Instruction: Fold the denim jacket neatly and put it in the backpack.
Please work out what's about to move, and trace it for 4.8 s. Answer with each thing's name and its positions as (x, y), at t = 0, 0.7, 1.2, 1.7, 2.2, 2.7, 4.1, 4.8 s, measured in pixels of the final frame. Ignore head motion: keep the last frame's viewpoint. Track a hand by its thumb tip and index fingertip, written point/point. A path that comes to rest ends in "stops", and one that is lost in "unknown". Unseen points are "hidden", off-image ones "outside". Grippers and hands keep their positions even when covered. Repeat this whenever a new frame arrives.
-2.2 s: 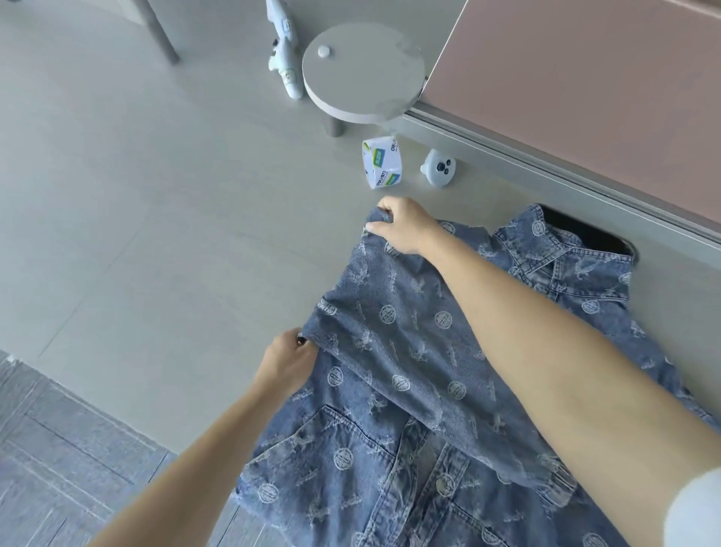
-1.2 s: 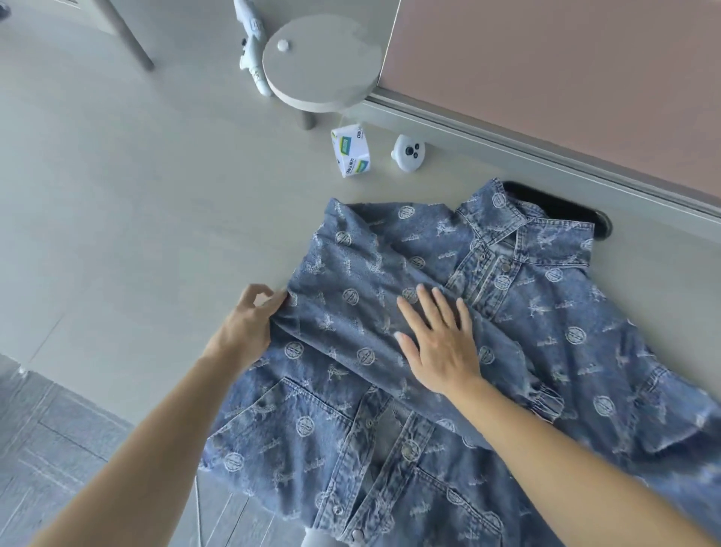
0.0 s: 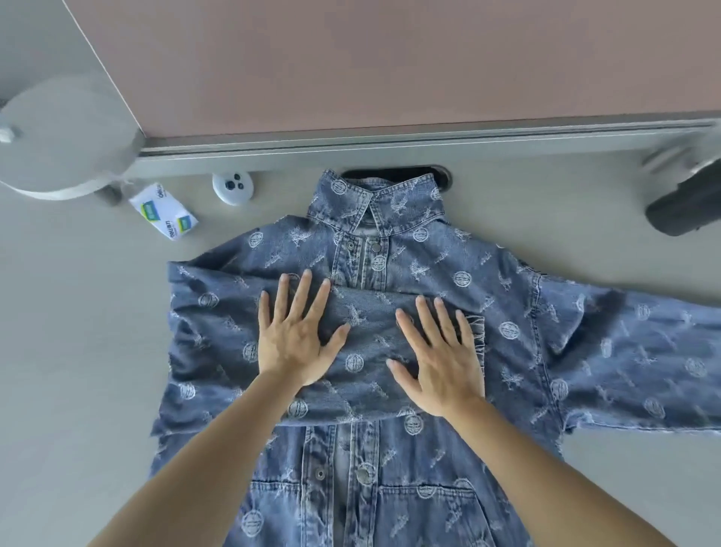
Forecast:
blue patterned denim jacket: (366, 378) (398, 379) (443, 374) (427, 350) (421, 353) (433, 352) (432, 363) (432, 371)
left hand: (345, 321)/(322, 277) (385, 314)/(367, 279) (392, 237)/(434, 201) (411, 204)/(394, 200) (396, 221)/(354, 219) (406, 251)/(399, 237) (416, 253)/(392, 216) (401, 237)/(369, 207)
right hand: (392, 355)/(404, 310) (445, 363)/(443, 319) (482, 294)/(485, 277) (432, 259)/(449, 254) (443, 231)/(451, 230) (450, 198)/(452, 204) (438, 254)/(445, 222) (448, 236)/(459, 207)

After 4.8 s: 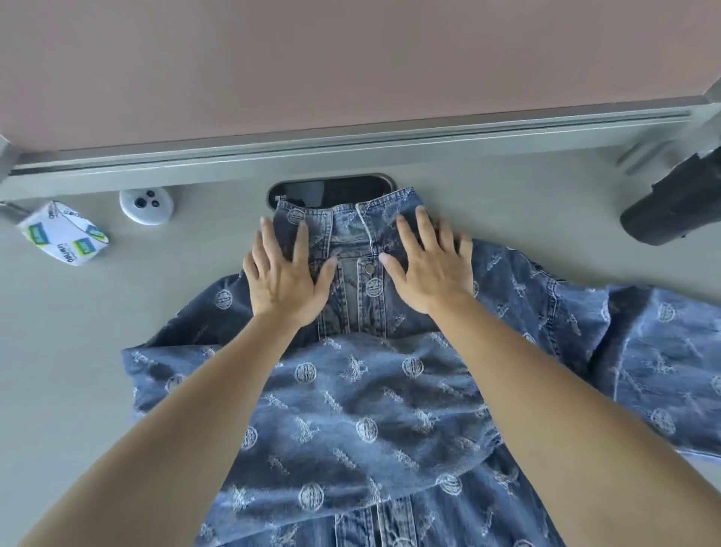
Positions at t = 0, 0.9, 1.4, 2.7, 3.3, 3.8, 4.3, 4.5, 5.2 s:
blue patterned denim jacket: (366, 412) (359, 397) (365, 406) (483, 471) outside outside outside outside (361, 472)
left hand: (330, 256)/(297, 223) (303, 220)/(279, 241) (341, 271)/(338, 239) (635, 467)/(614, 384) unknown
right hand: (384, 253)/(401, 220) (403, 219)/(428, 223) (355, 273)/(354, 242) outside outside (460, 534)/(452, 477) outside/(316, 517) outside/(281, 498) (391, 439)/(394, 377)

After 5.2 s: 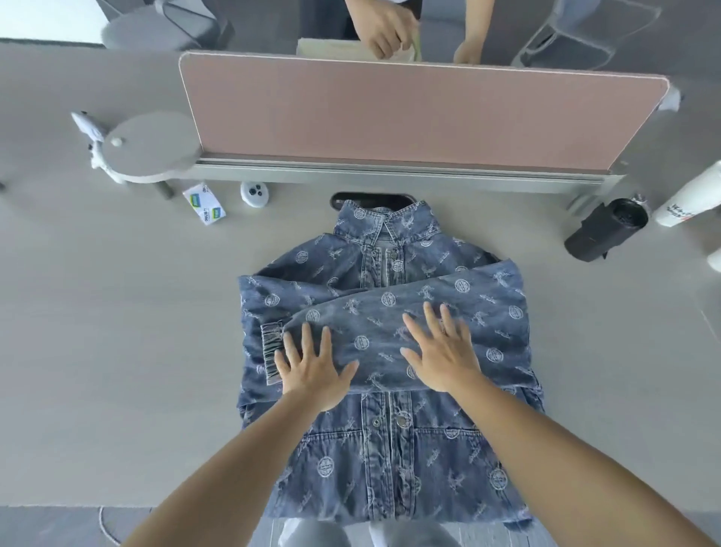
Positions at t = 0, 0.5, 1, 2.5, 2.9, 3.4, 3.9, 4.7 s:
blue patterned denim jacket: (386, 355) (394, 340) (388, 360) (410, 395) (409, 396) (419, 411) (409, 402) (402, 396)
left hand: (354, 356)/(325, 326) (358, 331)/(332, 297) (365, 454)/(347, 408) (428, 483)/(393, 472) (423, 475)/(386, 480) outside (338, 532)/(320, 528) (299, 528)/(269, 508)
right hand: (405, 344)/(409, 311) (436, 333)/(445, 303) (521, 456)/(557, 441) (555, 506)/(546, 504) (568, 510)/(556, 505) (550, 497)/(556, 472) (448, 513)/(443, 491) (537, 513)/(592, 504)

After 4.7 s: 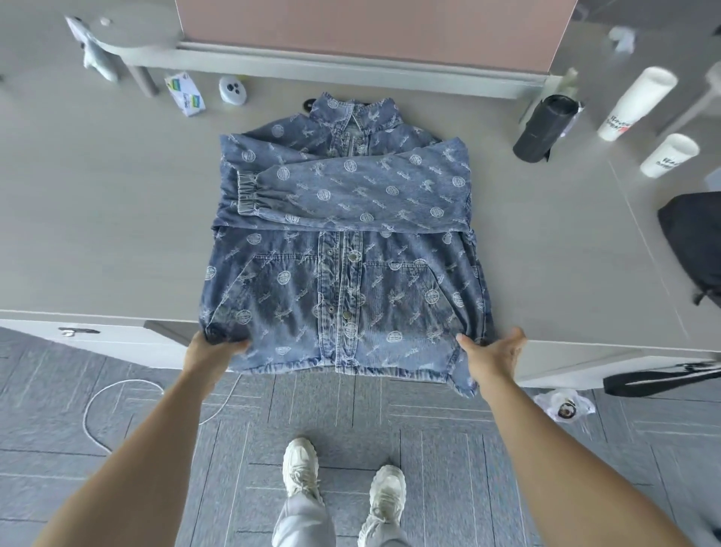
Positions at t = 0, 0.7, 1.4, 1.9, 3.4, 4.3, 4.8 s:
blue patterned denim jacket: (347, 237) (359, 237) (347, 211) (347, 200) stops
left hand: (253, 348)/(229, 338) (291, 275)/(273, 265) (308, 111)/(298, 105) (327, 120)/(319, 110) (247, 131)/(260, 121) (272, 104)/(278, 99) (290, 98)/(289, 121)
right hand: (460, 340)/(509, 336) (434, 260)/(440, 256) (375, 112)/(389, 108) (381, 115)/(391, 116) (457, 144)/(442, 135) (454, 117)/(447, 113) (437, 127)/(438, 128)

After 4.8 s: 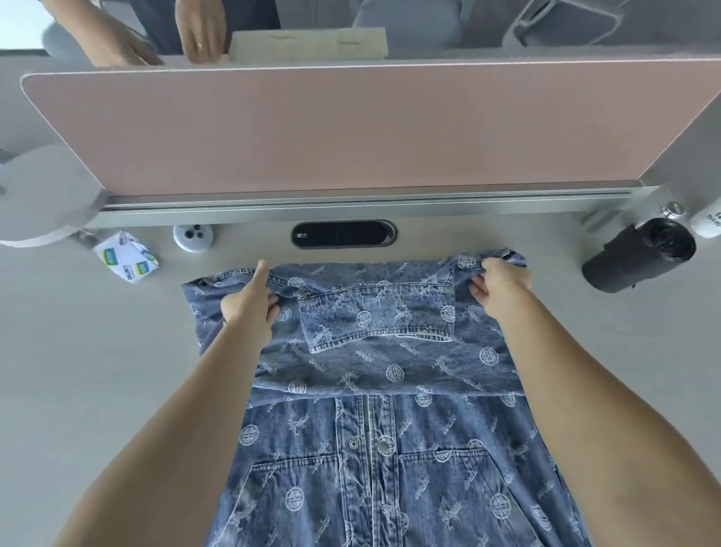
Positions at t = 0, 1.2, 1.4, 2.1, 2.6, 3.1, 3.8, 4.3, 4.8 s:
blue patterned denim jacket: (372, 400) (369, 398) (368, 397) (369, 401) (372, 401) (371, 395) (371, 391) (373, 383) (388, 469)
left hand: (271, 261)/(274, 288) (237, 288)/(223, 263) (235, 289)/(240, 280) (281, 307)/(308, 267) (290, 333)/(312, 334) (297, 297)/(244, 274) (366, 307)/(358, 269) (361, 304)/(330, 261) (305, 484)/(271, 438)
right hand: (478, 262)/(479, 262) (433, 266)/(443, 276) (451, 269)/(447, 267) (469, 310)/(455, 262) (462, 283)/(461, 272) (447, 281)/(489, 256) (382, 287)/(403, 250) (409, 286)/(444, 256) (473, 420)/(498, 387)

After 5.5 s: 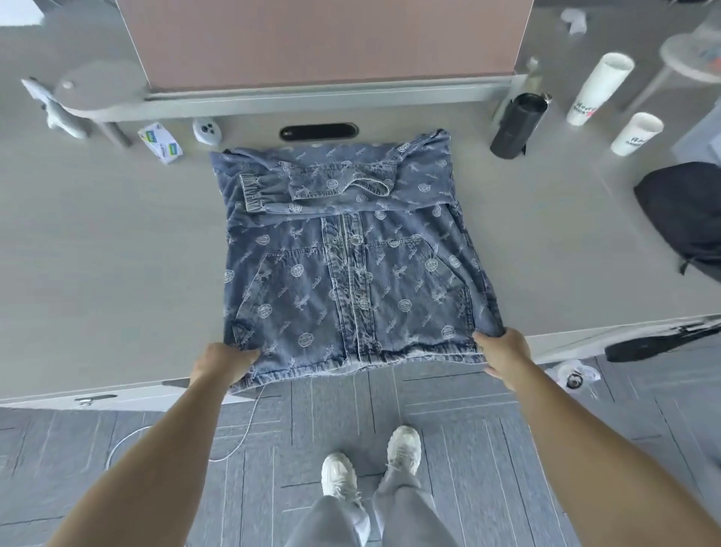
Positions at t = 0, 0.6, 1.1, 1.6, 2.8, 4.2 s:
blue patterned denim jacket: (349, 259) (346, 269) (335, 279) (335, 247) (347, 205) (354, 195)
left hand: (260, 353)/(228, 368) (220, 376)/(216, 328) (214, 374)/(239, 352) (222, 284)/(227, 293) (277, 184)/(277, 168) (286, 154)/(287, 159)
right hand: (473, 335)/(482, 341) (510, 327)/(508, 302) (501, 309)/(472, 298) (492, 258)/(486, 264) (380, 160)/(394, 155) (390, 145)/(389, 141)

